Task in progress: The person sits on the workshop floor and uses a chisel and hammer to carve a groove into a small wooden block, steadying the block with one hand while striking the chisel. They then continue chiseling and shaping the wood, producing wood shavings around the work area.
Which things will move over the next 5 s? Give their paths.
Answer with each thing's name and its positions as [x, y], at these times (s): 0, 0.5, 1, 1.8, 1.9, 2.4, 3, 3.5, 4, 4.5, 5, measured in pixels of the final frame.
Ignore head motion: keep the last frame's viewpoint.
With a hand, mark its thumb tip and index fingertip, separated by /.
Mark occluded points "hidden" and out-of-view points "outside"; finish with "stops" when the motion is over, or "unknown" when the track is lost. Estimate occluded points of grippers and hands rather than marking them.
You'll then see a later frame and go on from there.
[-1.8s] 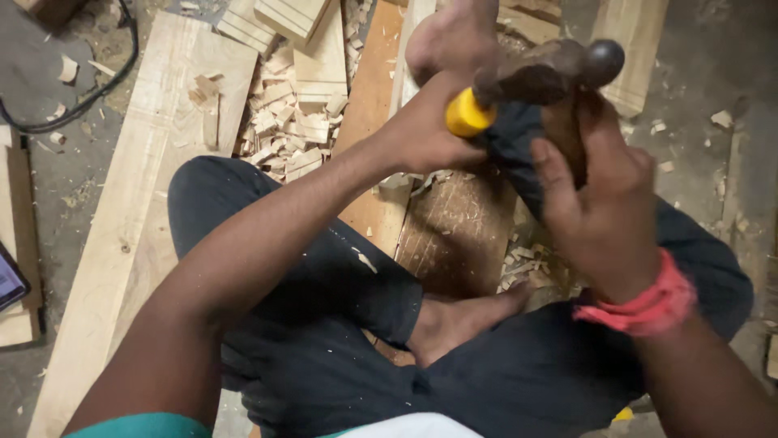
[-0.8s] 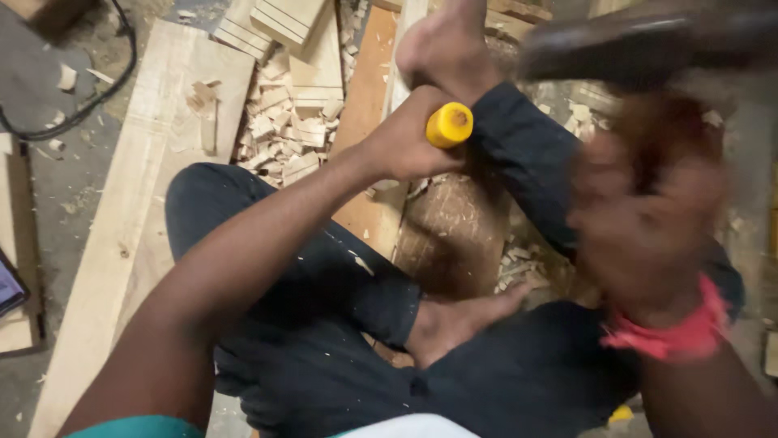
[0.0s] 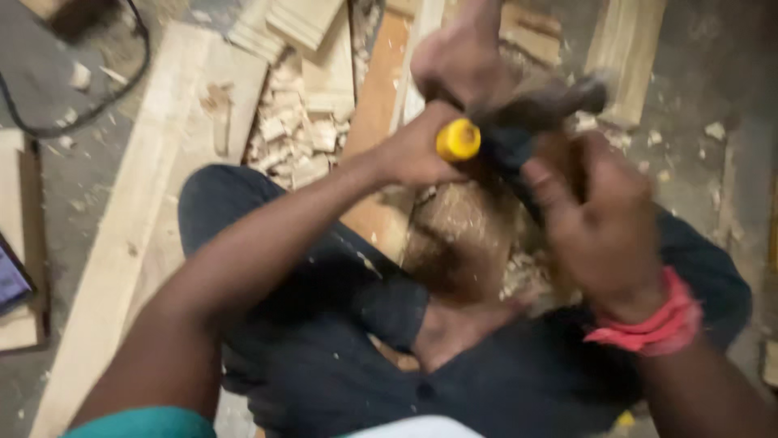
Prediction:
yellow-handled chisel: [457, 141] [454, 144] [449, 148] [431, 154] [431, 153] [426, 159] [360, 131] [406, 139] [396, 136] [391, 142] [382, 146]
ball-peen hammer with wooden handle: [559, 148] [607, 151] [630, 144] [489, 174] [505, 165] [520, 174] [611, 238] [641, 196] [583, 139] [611, 155] [579, 144]
left hand: [471, 178]/[475, 158] [468, 181]/[471, 163] [468, 184]/[473, 165] [440, 184]/[443, 165] [440, 183]/[442, 165] [433, 170]/[430, 156] [409, 158]/[387, 151] [427, 167]/[422, 152] [418, 163]/[421, 143] [414, 161]/[419, 130] [404, 173]/[410, 150]
right hand: [558, 193]/[574, 166] [572, 197]/[587, 180] [586, 197]/[592, 177] [504, 189]/[511, 165] [512, 186]/[523, 170] [498, 195]/[515, 201] [542, 253]/[548, 254] [555, 211]/[565, 201] [500, 154]/[533, 124] [481, 174]/[507, 154] [466, 173]/[492, 160]

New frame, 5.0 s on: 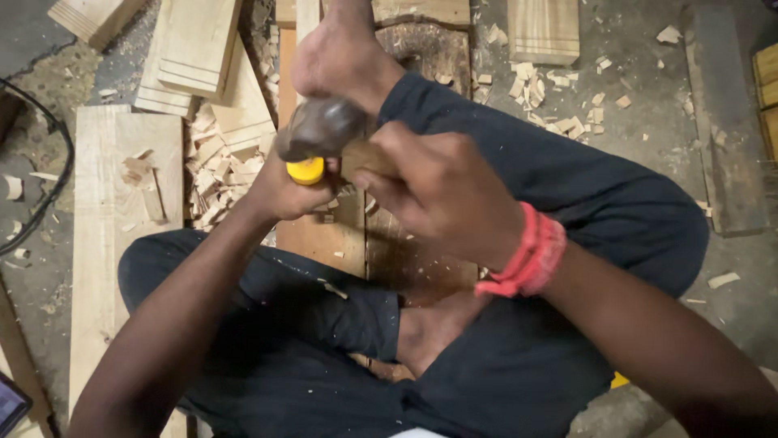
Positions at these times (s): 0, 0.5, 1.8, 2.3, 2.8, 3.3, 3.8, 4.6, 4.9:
yellow-handled chisel: [305, 169] [317, 174] [303, 183] [278, 179] [301, 124] outside [146, 48] [57, 128] [111, 111]
ball-peen hammer with wooden handle: [365, 158] [355, 156] [322, 162] [312, 159] [383, 390] [341, 345] stops
pale wooden block with chiseled end: [308, 22] [308, 22] [308, 22] [308, 22] [308, 81] [55, 2] [350, 117] [338, 105] [341, 101]
left hand: [338, 188]/[335, 164] [340, 186]/[338, 159] [326, 202]/[325, 174] [324, 188]/[310, 181] [324, 133]/[299, 120] [14, 25]/[1, 17] [208, 65]/[177, 46] [133, 124]/[110, 116] [186, 104]/[176, 106]
right hand: [361, 184]/[384, 163] [349, 182]/[371, 157] [333, 186]/[349, 162] [384, 189]/[405, 185] [364, 245]/[378, 211] [416, 113]/[438, 95] [352, 145]/[368, 105] [334, 127]/[360, 99] [342, 131]/[370, 99]

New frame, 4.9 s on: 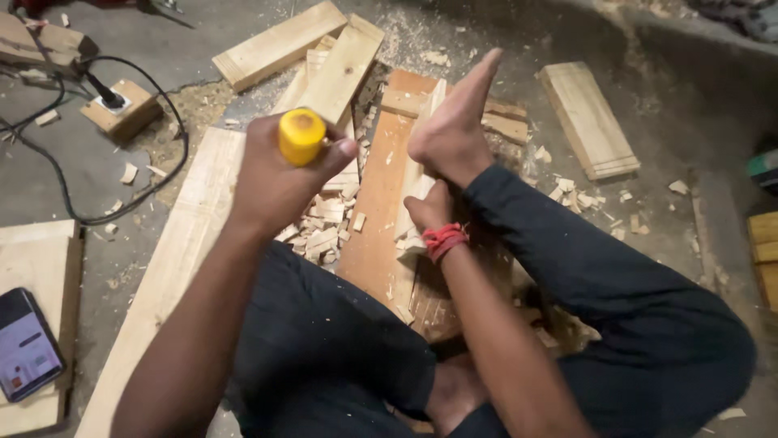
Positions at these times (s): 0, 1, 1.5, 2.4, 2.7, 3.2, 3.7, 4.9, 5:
yellow-handled chisel: [300, 137] [410, 180] [411, 202] [429, 190] [432, 195] [432, 199] [373, 189] [408, 186] [407, 183]
ball-peen hammer with wooden handle: [525, 316] [503, 331] [522, 346] [582, 215] [708, 244] [668, 201] [572, 220] [602, 275] [601, 275]
pale wooden block with chiseled end: [419, 173] [439, 183] stops
left hand: [354, 146]/[339, 145] [440, 206]/[428, 189] [434, 223]/[425, 214] [450, 217]/[445, 205] [452, 221]/[444, 209] [453, 222]/[446, 211] [409, 205]/[399, 199] [434, 210]/[426, 199] [433, 207]/[426, 197]
right hand: [406, 196]/[434, 178] [420, 133]/[458, 66] [509, 424]/[551, 358] [434, 161]/[440, 133] [403, 120]/[413, 100] [562, 217]/[572, 206] [546, 243]/[561, 253] [558, 269]/[573, 301] [556, 270]/[571, 302]

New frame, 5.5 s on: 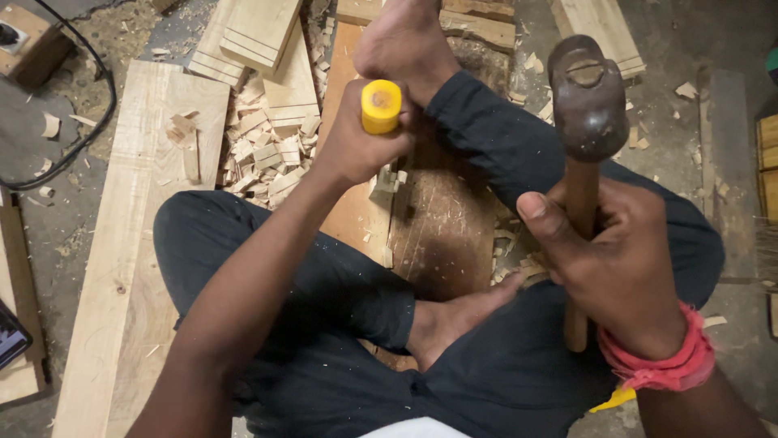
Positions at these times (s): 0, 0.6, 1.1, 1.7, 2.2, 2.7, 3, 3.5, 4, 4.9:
yellow-handled chisel: [381, 108] [406, 117] [404, 119] [387, 138] [394, 144] [372, 126] [309, 102] [373, 115] [380, 107] [391, 114]
ball-peen hammer with wooden handle: [581, 197] [659, 117] [663, 98] [443, 151] [459, 145] [472, 182] [530, 221] [537, 226] [525, 210] [485, 102]
left hand: [412, 137]/[403, 120] [432, 149]/[422, 138] [429, 148]/[419, 137] [422, 163]/[415, 143] [420, 165]/[408, 149] [407, 140]/[391, 140] [365, 108]/[348, 114] [410, 137]/[392, 134] [417, 130]/[400, 125] [425, 135]/[412, 128]
right hand: [526, 202]/[545, 234] [570, 121]/[589, 135] [540, 114]/[555, 110] [449, 152]/[455, 139] [462, 171]/[476, 160] [464, 201]/[481, 201] [496, 236]/[505, 239] [500, 238]/[508, 242] [494, 227]/[500, 226] [470, 140]/[479, 119]

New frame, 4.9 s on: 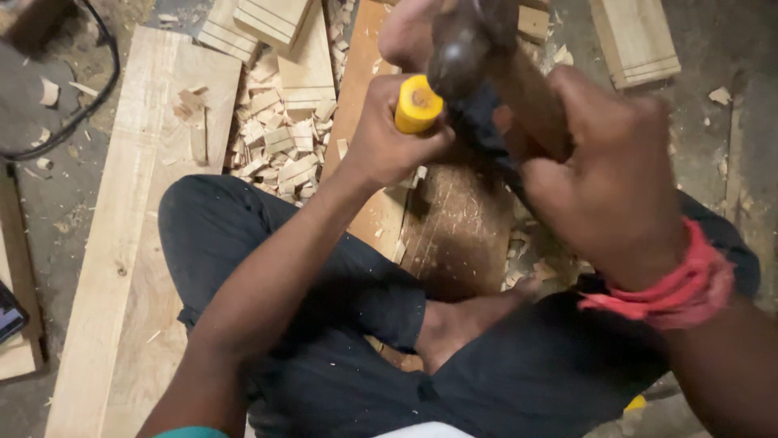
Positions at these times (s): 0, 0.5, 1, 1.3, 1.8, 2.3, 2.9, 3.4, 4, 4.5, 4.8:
yellow-handled chisel: [417, 106] [406, 112] [390, 113] [409, 108] [410, 118] [423, 120] [402, 136] [425, 124] [434, 130] [385, 44] [414, 76]
ball-peen hammer with wooden handle: [529, 103] [479, 131] [561, 151] [546, 154] [506, 129] [677, 89] [459, 165] [500, 152] [535, 157] [577, 230] [575, 253]
left hand: [451, 131]/[439, 123] [450, 145]/[439, 135] [425, 140]/[408, 132] [440, 137]/[424, 133] [446, 147]/[441, 134] [450, 148]/[438, 136] [442, 154]/[426, 141] [452, 154]/[451, 133] [451, 160]/[446, 141] [399, 68]/[406, 29] [466, 120]/[444, 71]
right hand: [507, 143]/[519, 122] [491, 152]/[511, 135] [533, 177]/[560, 176] [527, 183]/[551, 184] [507, 167]/[512, 146] [550, 124]/[575, 135] [476, 181]/[489, 153] [503, 163]/[526, 169] [496, 169]/[517, 171] [545, 248]/[550, 261] [539, 266]/[543, 279]

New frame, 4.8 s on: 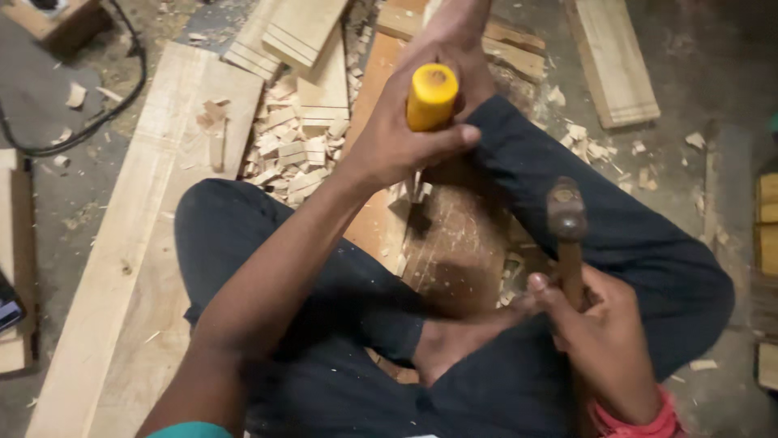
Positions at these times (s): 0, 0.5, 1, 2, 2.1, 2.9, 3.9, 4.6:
yellow-handled chisel: [430, 100] [463, 137] [475, 134] [469, 130] [461, 144] [458, 141] [483, 131] [477, 128]
ball-peen hammer with wooden handle: [570, 270] [576, 284] [577, 283] [652, 211] [531, 163] [668, 253] [647, 258] [628, 250]
left hand: [475, 141]/[457, 97] [480, 172]/[475, 157] [487, 170]/[498, 130] [481, 175]/[487, 140] [474, 180]/[489, 122] [464, 176]/[477, 138] [487, 169]/[486, 117] [483, 165]/[484, 115]
right hand: [536, 281]/[539, 295] [540, 288]/[542, 302] [539, 285]/[544, 303] [561, 171]/[578, 170] [516, 179]/[539, 175] [610, 162]/[628, 182] [593, 245]/[600, 276] [580, 235]/[588, 264]

